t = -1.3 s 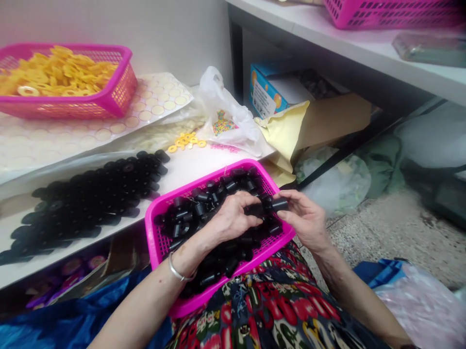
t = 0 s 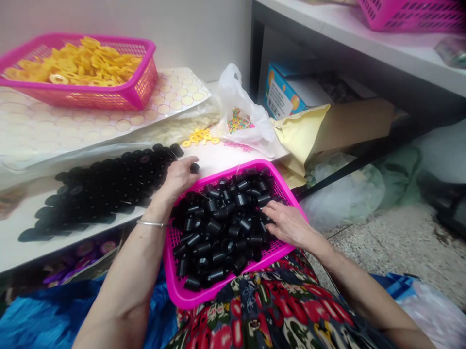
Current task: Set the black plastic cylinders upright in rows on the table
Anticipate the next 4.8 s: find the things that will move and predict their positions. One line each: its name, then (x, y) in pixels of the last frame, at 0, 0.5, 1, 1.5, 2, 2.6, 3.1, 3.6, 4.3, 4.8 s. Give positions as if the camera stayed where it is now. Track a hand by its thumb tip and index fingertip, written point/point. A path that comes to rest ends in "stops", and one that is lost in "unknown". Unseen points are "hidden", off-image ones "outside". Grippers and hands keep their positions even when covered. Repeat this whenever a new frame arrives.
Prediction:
black plastic cylinder: (194, 168) (187, 171) (180, 174) stops
black plastic cylinder: hidden (277, 206) (281, 203) (272, 196) hidden hidden hidden hidden hidden hidden
black plastic cylinder: hidden hidden hidden (243, 190) (249, 197) (190, 151) (185, 159) stops
left hand: (197, 176)/(198, 164) (182, 176)/(184, 177) (249, 209)/(249, 205) (250, 200)/(249, 188) (262, 211)/(259, 197) (188, 158)/(192, 152) (226, 186)/(231, 188) unknown
right hand: (270, 223)/(264, 219) (280, 208)/(276, 199) (286, 206)/(283, 197) (275, 203)/(272, 190) (259, 204)/(250, 191) (267, 198)/(264, 197) (259, 213)/(255, 208) (265, 216)/(255, 213) (269, 206)/(276, 187) (266, 211)/(275, 192)

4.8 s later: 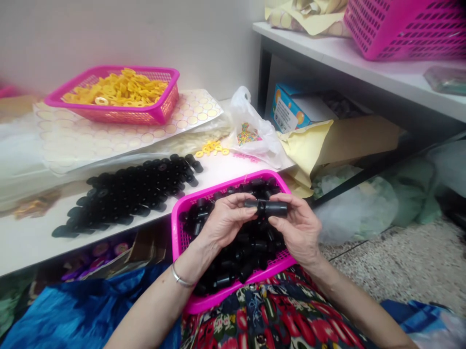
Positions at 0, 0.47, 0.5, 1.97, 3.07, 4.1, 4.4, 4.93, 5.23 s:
black plastic cylinder: hidden hidden hidden hidden (277, 211) (276, 213) (271, 217) (291, 223) (294, 221)
left hand: (259, 211)/(255, 198) (261, 210)/(258, 201) (261, 209)/(258, 201) (163, 209)/(150, 208) (241, 218)/(252, 215) (256, 216)/(254, 202) (253, 212)/(253, 204) (250, 216)/(256, 219) (268, 215)/(270, 211)
right hand: (272, 216)/(280, 199) (273, 216)/(282, 199) (273, 216)/(282, 199) (248, 213)/(243, 212) (276, 220)/(272, 206) (270, 224)/(269, 205) (265, 225)/(263, 213) (283, 230)/(280, 219) (288, 229)/(285, 210)

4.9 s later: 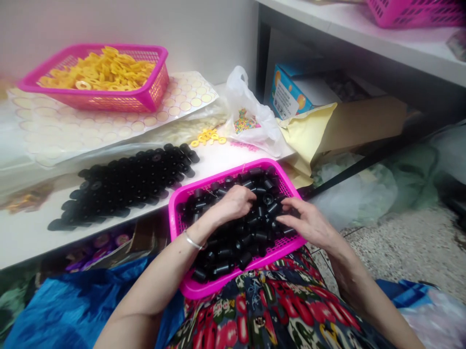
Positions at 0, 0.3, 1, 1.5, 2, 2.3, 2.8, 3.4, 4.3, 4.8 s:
black plastic cylinder: (290, 212) (292, 210) (294, 200) (274, 200) hidden hidden hidden hidden hidden hidden
black plastic cylinder: hidden hidden (269, 194) (258, 199) (232, 176) (206, 160) (202, 164) stops
black plastic cylinder: hidden hidden hidden hidden hidden hidden (272, 193) (294, 201) (279, 198) (278, 200)
left hand: (248, 206)/(254, 209) (266, 205)/(268, 201) (273, 205)/(270, 191) (270, 210)/(272, 196) (238, 181)/(235, 170) (210, 165)/(211, 158) (202, 167)/(200, 166) (248, 212)/(258, 219) (264, 200)/(263, 188) (257, 190)/(256, 184)
right hand: (281, 219)/(278, 208) (286, 218)/(283, 200) (288, 207)/(292, 193) (272, 207)/(265, 191) (283, 193)/(282, 176) (278, 196)/(276, 195) (271, 197)/(268, 192) (292, 208)/(288, 196) (278, 208)/(281, 193) (273, 209)/(273, 192)

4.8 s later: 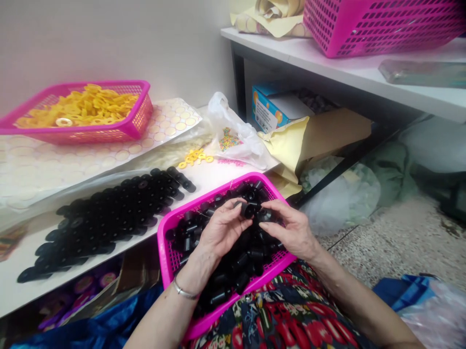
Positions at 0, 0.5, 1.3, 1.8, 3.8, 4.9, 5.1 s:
black plastic cylinder: (267, 215) (261, 220) (189, 172) (186, 172) hidden hidden hidden
left hand: (244, 208)/(244, 201) (254, 219)/(249, 207) (188, 223)/(185, 219) (147, 246)/(147, 245) (158, 215)/(161, 214) (226, 278)/(231, 266) (223, 249)/(225, 240)
right hand: (262, 225)/(261, 208) (258, 228)/(251, 210) (193, 173)/(187, 170) (187, 168)/(180, 168) (177, 184)/(173, 165) (262, 224)/(259, 220) (260, 227)/(254, 217)

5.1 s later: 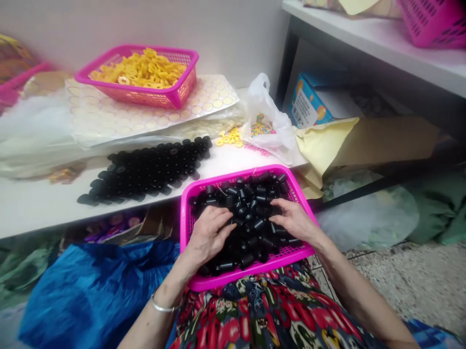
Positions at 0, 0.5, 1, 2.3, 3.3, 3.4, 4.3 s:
black plastic cylinder: hidden hidden hidden (268, 204) (248, 201) (231, 180) (213, 147)
left hand: (233, 226)/(237, 219) (257, 211)/(261, 212) (263, 211)/(266, 209) (269, 205)/(267, 196) (257, 205)/(260, 195) (239, 184)/(239, 178) unknown
right hand: (271, 218)/(268, 207) (291, 219)/(291, 207) (282, 219)/(281, 207) (283, 215)/(279, 201) (251, 215)/(254, 201) (251, 211)/(253, 196) (269, 206)/(265, 203)

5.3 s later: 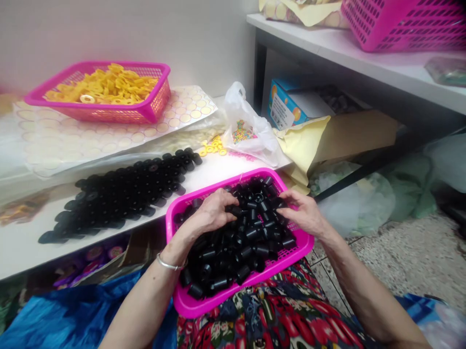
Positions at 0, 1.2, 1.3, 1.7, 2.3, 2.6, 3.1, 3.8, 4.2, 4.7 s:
black plastic cylinder: (280, 203) (298, 203) (295, 203) (278, 209) (274, 210) (274, 209) (282, 206) (274, 206) hidden hidden
black plastic cylinder: hidden hidden (265, 205) (256, 198) (254, 203) (254, 204) (263, 207) (266, 207) (247, 199) (202, 174)
left hand: (235, 218)/(239, 208) (266, 219)/(271, 214) (270, 217)/(276, 205) (259, 204)/(259, 190) (258, 206)/(256, 199) (259, 207)/(257, 197) (260, 208)/(261, 202) (265, 207)/(265, 203) (255, 206)/(256, 197) (207, 179)/(206, 174)
right hand: (280, 211)/(279, 201) (296, 208)/(297, 196) (294, 210)/(294, 197) (277, 218)/(273, 201) (274, 218)/(270, 203) (276, 218)/(273, 200) (282, 212)/(288, 196) (271, 217)/(272, 199) (253, 207)/(244, 193) (270, 187)/(265, 188)

